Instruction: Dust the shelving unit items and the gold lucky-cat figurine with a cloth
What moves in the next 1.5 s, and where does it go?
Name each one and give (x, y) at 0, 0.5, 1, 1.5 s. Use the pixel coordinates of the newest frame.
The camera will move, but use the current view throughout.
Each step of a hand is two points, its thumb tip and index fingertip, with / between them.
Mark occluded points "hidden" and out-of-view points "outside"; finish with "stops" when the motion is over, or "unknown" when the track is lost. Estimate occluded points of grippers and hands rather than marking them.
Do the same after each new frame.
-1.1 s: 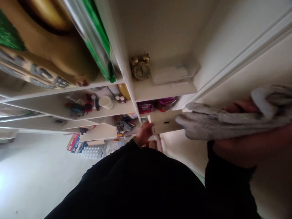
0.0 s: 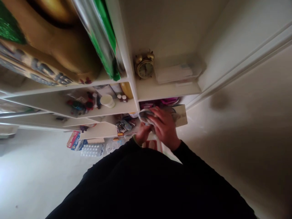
green and white OPPO box: (175, 116) (160, 115) (164, 123) (160, 120)
grey patterned cloth: (147, 117) (166, 113) (173, 113) (171, 109)
left hand: (155, 122)/(153, 117) (161, 127)/(153, 115) (161, 133)/(156, 118) (157, 127)/(154, 115)
right hand: (156, 122)/(147, 115) (168, 123)/(165, 110) (172, 112)/(167, 109) (171, 112)/(166, 106)

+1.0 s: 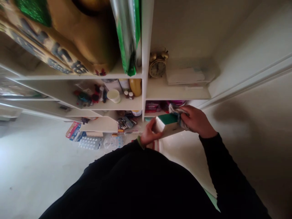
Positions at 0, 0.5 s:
left hand: (165, 134)/(161, 118) (162, 128)/(159, 115)

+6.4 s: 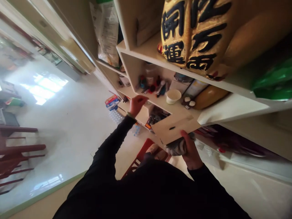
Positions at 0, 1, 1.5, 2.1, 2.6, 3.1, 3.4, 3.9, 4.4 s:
green and white OPPO box: (175, 127) (226, 148) hidden hidden hidden hidden hidden hidden hidden
grey patterned cloth: (177, 147) (223, 177) outside hidden hidden hidden hidden hidden hidden
left hand: (146, 99)/(148, 99) (199, 167)/(221, 134) unknown
right hand: (181, 129)/(181, 128) (224, 173)/(237, 164) unknown

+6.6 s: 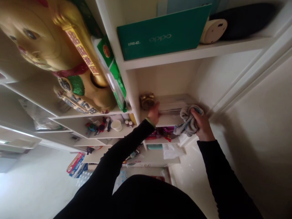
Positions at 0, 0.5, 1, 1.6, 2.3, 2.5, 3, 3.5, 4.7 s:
grey patterned cloth: (188, 120) (194, 131) (189, 164) (186, 166) (169, 128) (164, 119) (152, 121) (143, 131) (148, 137)
clear plastic container: (175, 106) (178, 110) (170, 137) (164, 142) (155, 130) (153, 129) (151, 131) (158, 122) (161, 124)
right hand: (190, 108)/(191, 108) (197, 122)/(201, 116) (188, 154)/(195, 146) (186, 152)/(188, 145) unknown

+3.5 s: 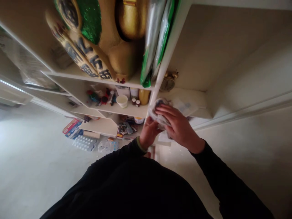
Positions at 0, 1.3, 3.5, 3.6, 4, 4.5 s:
grey patterned cloth: (159, 113) (165, 121) (211, 123) (211, 125) (214, 132) (205, 126)
clear plastic container: (176, 107) (176, 109) (171, 130) (172, 128) (174, 124) (193, 106)
left hand: (162, 117)/(158, 115) (156, 112)/(160, 110) (154, 128)/(157, 122) (151, 123)/(158, 122) (152, 118)/(160, 118) (169, 105)/(183, 107)
right hand: (166, 120)/(154, 110) (165, 134)/(157, 124) (211, 112)/(204, 109) unknown

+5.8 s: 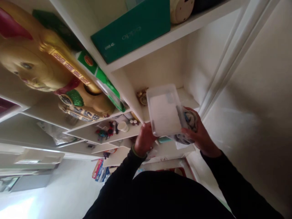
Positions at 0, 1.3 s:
clear plastic container: (165, 111) (164, 118)
left hand: (150, 119)/(159, 118) (161, 120)/(168, 119)
right hand: (177, 129)/(182, 109) (187, 119)/(181, 106)

